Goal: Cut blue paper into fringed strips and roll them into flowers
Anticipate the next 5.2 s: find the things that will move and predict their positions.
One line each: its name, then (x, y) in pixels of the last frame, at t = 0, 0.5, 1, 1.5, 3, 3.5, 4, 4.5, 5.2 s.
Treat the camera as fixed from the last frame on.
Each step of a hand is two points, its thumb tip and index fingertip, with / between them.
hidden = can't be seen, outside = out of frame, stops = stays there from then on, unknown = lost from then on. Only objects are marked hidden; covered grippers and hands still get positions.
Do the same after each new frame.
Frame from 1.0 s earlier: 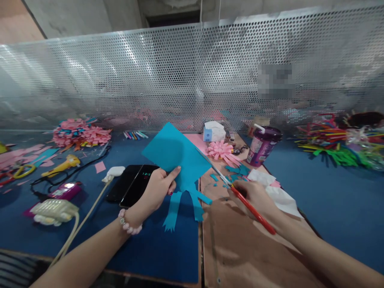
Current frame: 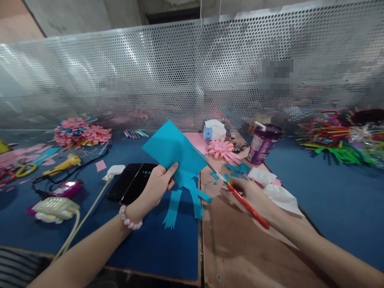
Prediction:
blue paper sheet: (175, 152) (172, 150) (168, 148) (172, 151) (183, 161) stops
left hand: (179, 163)/(166, 181) (177, 161)/(166, 181) (174, 159)/(163, 178) (179, 162)/(166, 177) (187, 172)/(173, 194) stops
right hand: (221, 191)/(233, 196) (223, 196)/(230, 195) (223, 194)/(229, 192) (224, 190)/(231, 191) (226, 186)/(234, 194) (226, 187)/(236, 192) (226, 189)/(237, 194) (230, 190)/(238, 195) (229, 190)/(238, 194)

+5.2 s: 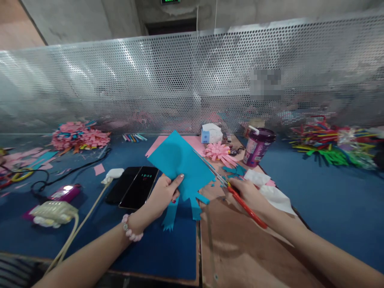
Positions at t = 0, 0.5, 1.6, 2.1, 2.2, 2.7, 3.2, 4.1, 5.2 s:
blue paper sheet: (181, 163) (180, 162) (185, 168) (186, 168) (186, 169) (187, 169) (187, 169) (185, 169) (194, 182)
left hand: (185, 174)/(171, 196) (184, 174)/(171, 195) (189, 178)/(175, 200) (191, 180)/(175, 204) (190, 180)/(176, 205) (189, 180)/(176, 207) (189, 179)/(176, 206) (188, 178)/(175, 200) (194, 188)/(189, 193)

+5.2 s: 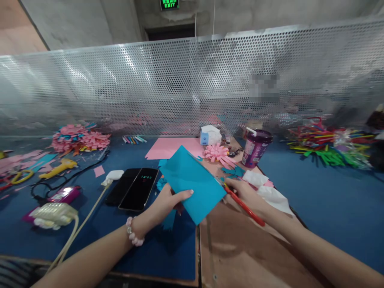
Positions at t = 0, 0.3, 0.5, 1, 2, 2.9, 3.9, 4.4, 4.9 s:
left hand: (193, 189)/(188, 194) (190, 181)/(186, 187) (190, 183)/(183, 196) (189, 183)/(179, 199) (189, 185)/(183, 198) (191, 182)/(180, 196) (194, 185)/(182, 200) (194, 187)/(185, 198) (195, 187)/(186, 198)

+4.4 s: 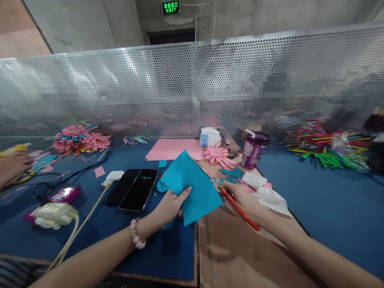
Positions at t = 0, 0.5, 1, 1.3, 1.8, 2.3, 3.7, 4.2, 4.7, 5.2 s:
blue paper sheet: (191, 186) (191, 186) (190, 185) (190, 185) (194, 188) (186, 180) (159, 165) stops
thin blue paper strip: hidden hidden hidden hidden hidden hidden (193, 186) (206, 206) (203, 194) (203, 191)
left hand: (193, 187)/(185, 198) (194, 188)/(186, 198) (192, 186)/(184, 196) (192, 186)/(184, 198) (196, 189)/(187, 202) (190, 181)/(184, 189) (184, 179)/(185, 179) (194, 188)/(196, 189) (201, 196)/(202, 196) (203, 195)/(201, 194)
right hand: (220, 195)/(223, 198) (223, 196)/(228, 199) (222, 201)/(222, 199) (222, 201)/(221, 199) (223, 199)/(224, 199) (221, 192)/(224, 197) (228, 181)/(233, 187) (203, 222)/(206, 227) (203, 199)/(206, 207) (203, 198)/(202, 203)

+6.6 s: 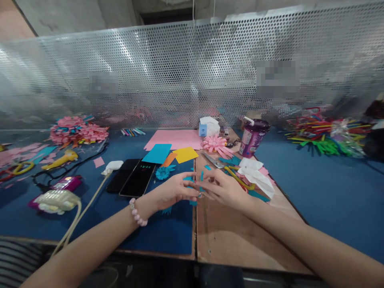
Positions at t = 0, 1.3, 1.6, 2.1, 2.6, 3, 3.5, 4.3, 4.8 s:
thin blue paper strip: (200, 181) (201, 184) (201, 185) (202, 187) (200, 187) (199, 188) (200, 191) stops
left hand: (200, 193)/(201, 174) (198, 182)/(199, 180) (199, 184)/(199, 187) (199, 183)/(197, 184) (202, 184)/(198, 183) (202, 185)/(199, 176) (202, 183)/(199, 181) stops
right hand: (205, 189)/(195, 184) (197, 188)/(198, 198) (197, 190)/(201, 202) (202, 183)/(204, 194) (201, 188)/(202, 201) (198, 189)/(195, 198) stops

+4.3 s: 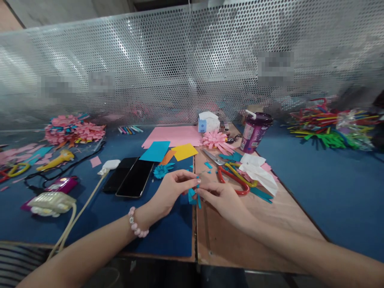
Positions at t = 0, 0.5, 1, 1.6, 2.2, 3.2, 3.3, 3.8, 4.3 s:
thin blue paper strip: (199, 190) (198, 190) (198, 190) (195, 189) (193, 186) (192, 180) (192, 179) (194, 176) (199, 180)
left hand: (200, 182)/(198, 180) (200, 182)/(197, 181) (200, 182)/(198, 180) (197, 178)/(194, 178) (191, 172)/(190, 171) (189, 169)/(186, 167) (188, 167)/(185, 164) (185, 167)/(181, 165) (190, 181)/(192, 165)
right hand: (197, 189)/(195, 200) (197, 189)/(195, 199) (196, 189)/(194, 199) (194, 194)/(192, 201) (195, 196)/(193, 204) (196, 187)/(199, 196) (198, 184)/(200, 194) (202, 180)/(207, 191) (210, 179)/(208, 185)

